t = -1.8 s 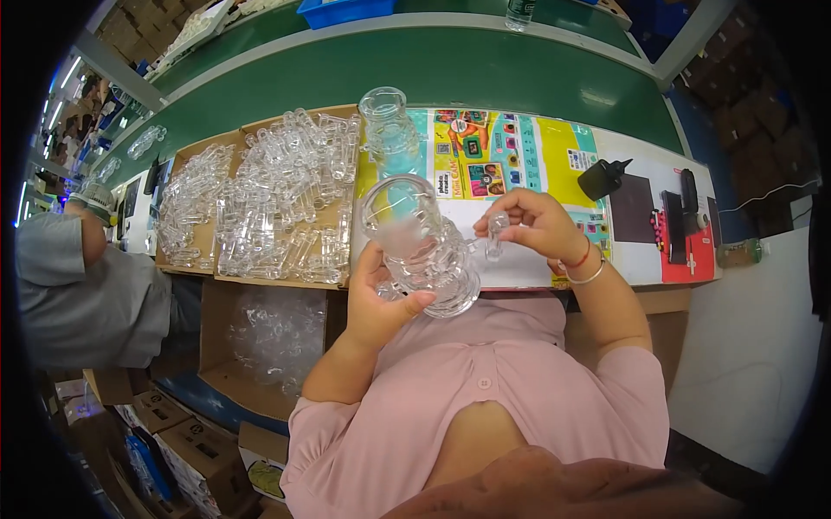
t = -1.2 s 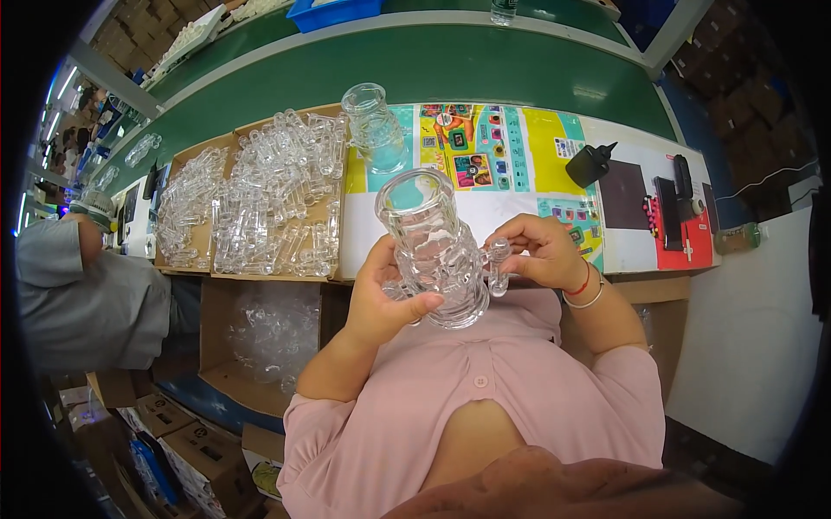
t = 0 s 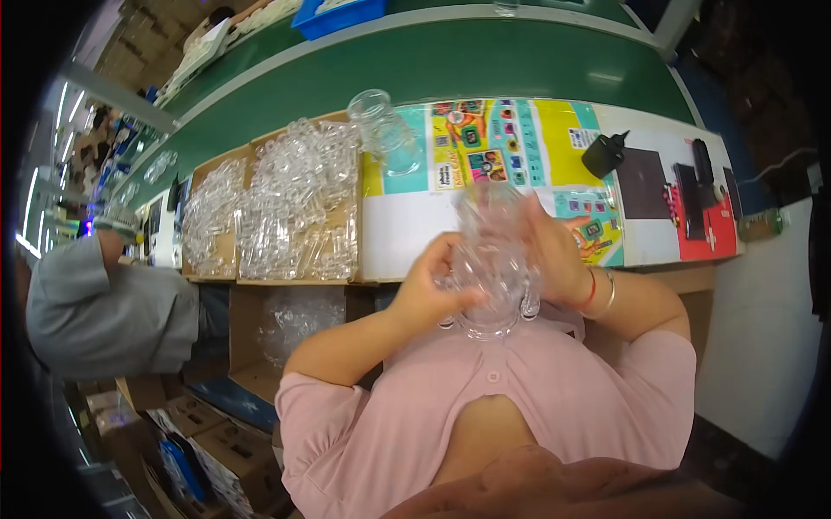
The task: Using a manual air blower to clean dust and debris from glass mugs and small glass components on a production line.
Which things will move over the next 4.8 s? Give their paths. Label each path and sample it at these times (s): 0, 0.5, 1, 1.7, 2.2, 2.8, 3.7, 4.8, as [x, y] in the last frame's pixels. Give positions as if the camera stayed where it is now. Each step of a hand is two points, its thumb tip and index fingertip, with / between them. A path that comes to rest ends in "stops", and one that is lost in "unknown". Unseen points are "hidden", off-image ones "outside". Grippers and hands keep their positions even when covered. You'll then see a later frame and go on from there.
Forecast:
clear plastic figure body: [491, 259] [478, 290] [268, 115] [313, 84] stops
small clear arm piece: [531, 292] [492, 216] [302, 73] hidden hidden hidden hidden hidden
small clear arm piece: hidden hidden hidden hidden hidden [210, 206] [434, 237] [489, 216]
black nozzle bottle: [602, 154] [602, 154] [602, 154] [602, 154] [602, 154] [602, 154] [615, 162] [698, 179]
left hand: [484, 307]/[477, 254] [461, 297]/[459, 273] [298, 128]/[263, 110] [337, 85]/[324, 73] [216, 203]/[206, 208] [205, 209]/[202, 198] [428, 250]/[402, 219] [477, 241]/[472, 208]
right hand: [533, 212]/[489, 211] [521, 251]/[520, 234] [546, 248]/[547, 234] [550, 243]/[550, 236] [551, 239]/[550, 233] [552, 242]/[550, 236] [597, 168]/[610, 152] [709, 194]/[691, 172]

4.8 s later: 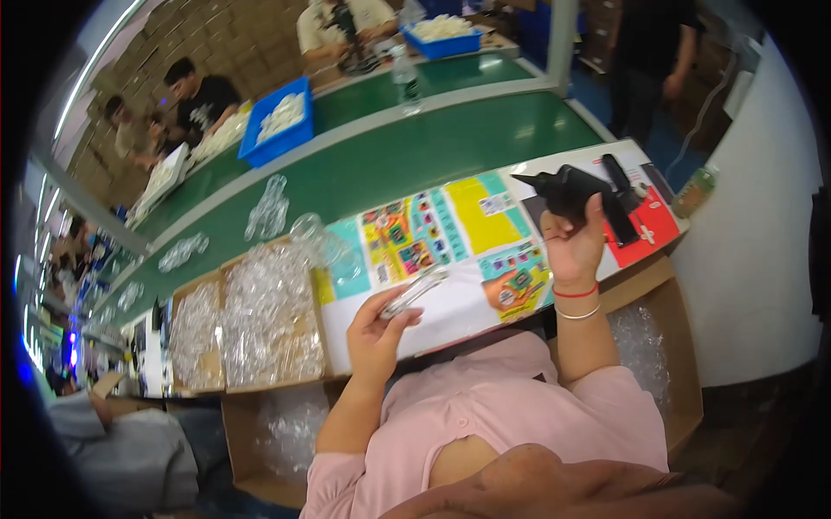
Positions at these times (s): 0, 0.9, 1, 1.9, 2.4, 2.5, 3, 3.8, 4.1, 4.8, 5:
small clear arm piece: [413, 293] [425, 310] [425, 310] [421, 317] [412, 325] [411, 328] [413, 348] [413, 341] [409, 334] [391, 267] [378, 278]
black nozzle bottle: [569, 193] [473, 311] [473, 311] [471, 308] [468, 352] [461, 354] [477, 375] [470, 377] [481, 318] [482, 258] [487, 259]
left hand: [408, 315]/[397, 290] [428, 350]/[399, 330] [428, 350]/[399, 330] [422, 350]/[403, 332] [419, 350]/[404, 327] [416, 350]/[401, 327] [415, 362]/[400, 330] [416, 359]/[389, 331] [416, 352]/[388, 331] [404, 274]/[392, 261] [328, 298]/[315, 286]
right hand: [599, 199]/[577, 189] [501, 311]/[491, 280] [500, 312]/[490, 282] [490, 316]/[487, 284] [489, 379]/[483, 335] [481, 378]/[483, 336] [501, 413]/[503, 369] [485, 411]/[492, 374] [501, 339]/[485, 300] [503, 239]/[490, 239] [506, 243]/[494, 244]

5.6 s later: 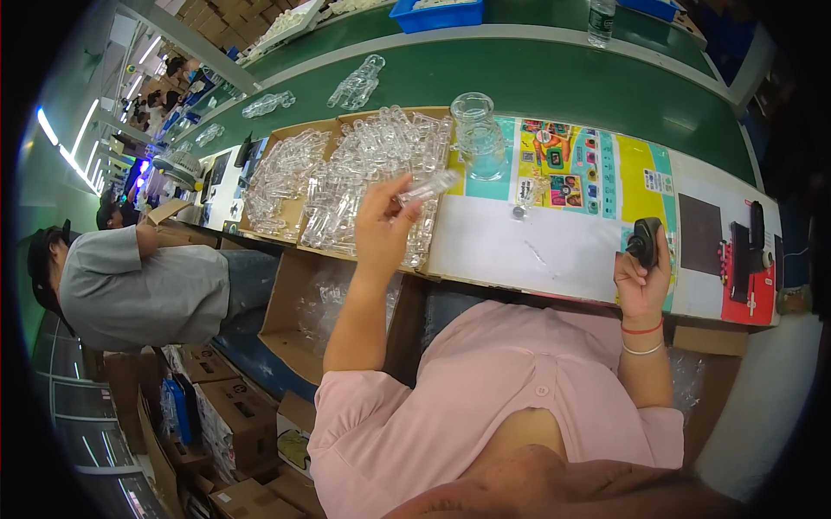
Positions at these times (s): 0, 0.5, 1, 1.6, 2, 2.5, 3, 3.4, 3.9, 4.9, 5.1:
small clear arm piece: [426, 188] [533, 241] [545, 256] [575, 264] [575, 262] [575, 258] [573, 262] [565, 262] [569, 292] [562, 275] [554, 263]
black nozzle bottle: [644, 241] [649, 253] [654, 254] [665, 287] [652, 313] [646, 324] [646, 316] [618, 355] [631, 365] [597, 374] [593, 375]
left hand: [418, 204]/[411, 182] [531, 251]/[531, 209] [528, 263]/[532, 245] [545, 295]/[544, 268] [547, 299]/[538, 275] [546, 300]/[536, 276] [541, 294]/[545, 277] [538, 289]/[547, 272] [542, 308]/[538, 268] [537, 301]/[524, 274] [531, 295]/[528, 277]
right hand: [664, 229]/[650, 226] [671, 232]/[655, 228] [675, 238]/[657, 242] [687, 293]/[667, 256] [652, 326]/[660, 279] [633, 336]/[649, 299] [644, 325]/[653, 287] [595, 368]/[624, 335] [604, 397]/[645, 359] [588, 389]/[613, 380] [581, 388]/[604, 377]

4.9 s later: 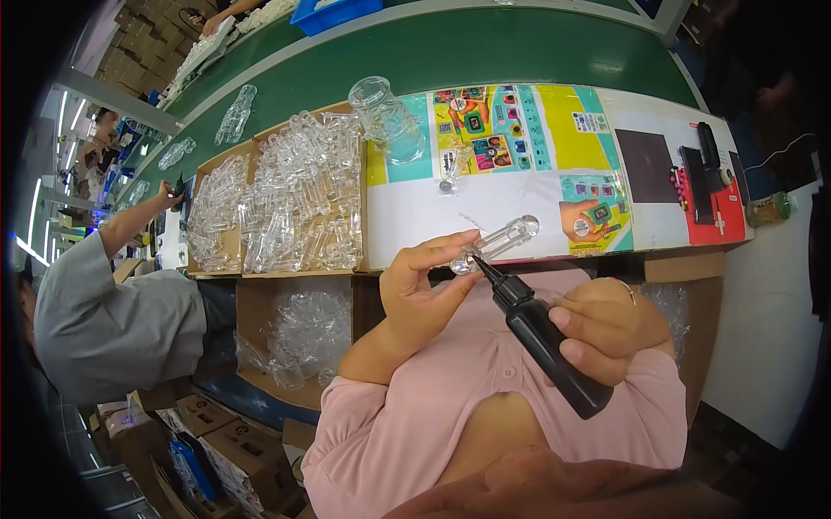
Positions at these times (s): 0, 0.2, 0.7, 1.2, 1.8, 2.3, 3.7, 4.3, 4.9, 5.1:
clear plastic figure body: [386, 119] [386, 119] [386, 119] [386, 119] [386, 119] [390, 126] [515, 257] [474, 223] [420, 216] [404, 224]
small clear arm piece: [496, 243] [486, 232] [491, 233] [494, 231] [486, 210] [537, 193] hidden [533, 260] [402, 257] [399, 258]
black nozzle bottle: [552, 344] [549, 345] [594, 178] [597, 112] [581, 116] stops
left hand: [477, 276]/[453, 252] [470, 271]/[457, 254] [478, 260]/[460, 234] [470, 219]/[471, 190] [477, 194]/[480, 187] [422, 159]/[381, 152] [503, 336]/[506, 239] [492, 290]/[479, 209] [416, 262]/[387, 195] [396, 249]/[390, 201]
right hand: [551, 358]/[573, 346] [544, 359]/[563, 345] [644, 166]/[622, 132] [602, 114]/[604, 103] [616, 130]/[645, 110] [564, 178]/[554, 144] [613, 271]/[557, 185] [549, 173]/[511, 153] [485, 267]/[456, 220] [473, 214]/[454, 182]

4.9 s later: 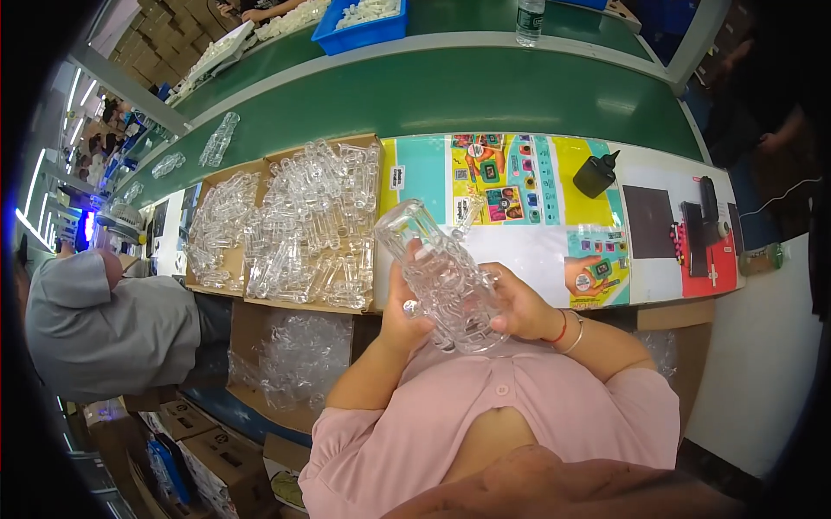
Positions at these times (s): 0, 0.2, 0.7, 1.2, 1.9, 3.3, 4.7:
clear plastic figure body: [441, 276] [427, 281] [433, 270] [463, 278] [484, 289] [471, 281] [368, 90]
small clear arm piece: [465, 218] [465, 218] [496, 243] [529, 295] [543, 325] [558, 309] hidden
small clear arm piece: [415, 308] [413, 309] [405, 314] [428, 331] [446, 339] [477, 332] hidden
left hand: [431, 317]/[402, 243] [412, 301]/[404, 248] [440, 311]/[405, 246] [473, 341]/[437, 256] [487, 359]/[469, 271] [504, 315]/[490, 247] [397, 82]/[380, 65]
right hand: [495, 324]/[468, 273] [484, 267]/[467, 233] [508, 243]/[500, 228] [533, 301]/[515, 271] [545, 343]/[530, 300] [566, 221]/[517, 235] [619, 407]/[632, 397]

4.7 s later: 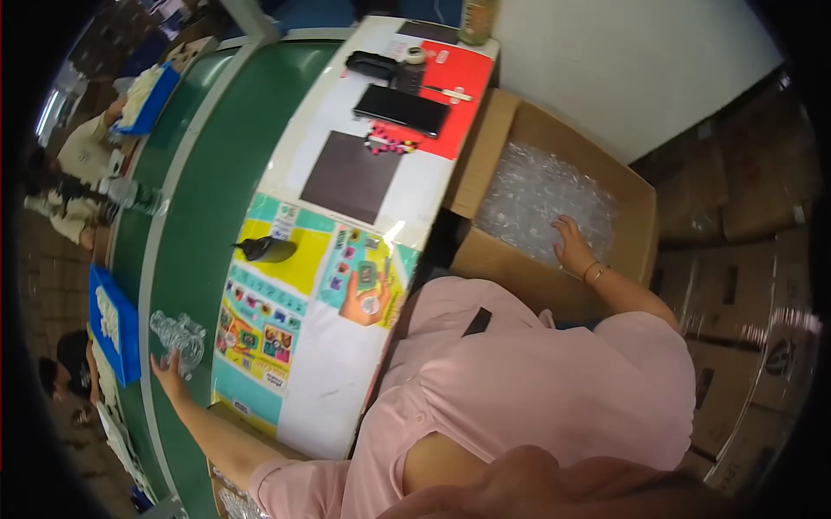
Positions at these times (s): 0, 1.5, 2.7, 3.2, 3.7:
stack of clear plastic bodies: hidden [554, 206] hidden [471, 299] [184, 310]
clear plastic wrapping bag: hidden hidden hidden [494, 270] [87, 213]
left hand: [171, 348]/[156, 350] [476, 296]/[477, 268] [561, 252]/[551, 240] [440, 407]/[444, 412] [324, 395]/[279, 390]
right hand: [559, 246]/[556, 228] [613, 187]/[608, 178] [511, 149]/[491, 145] [564, 125]/[539, 110] unknown

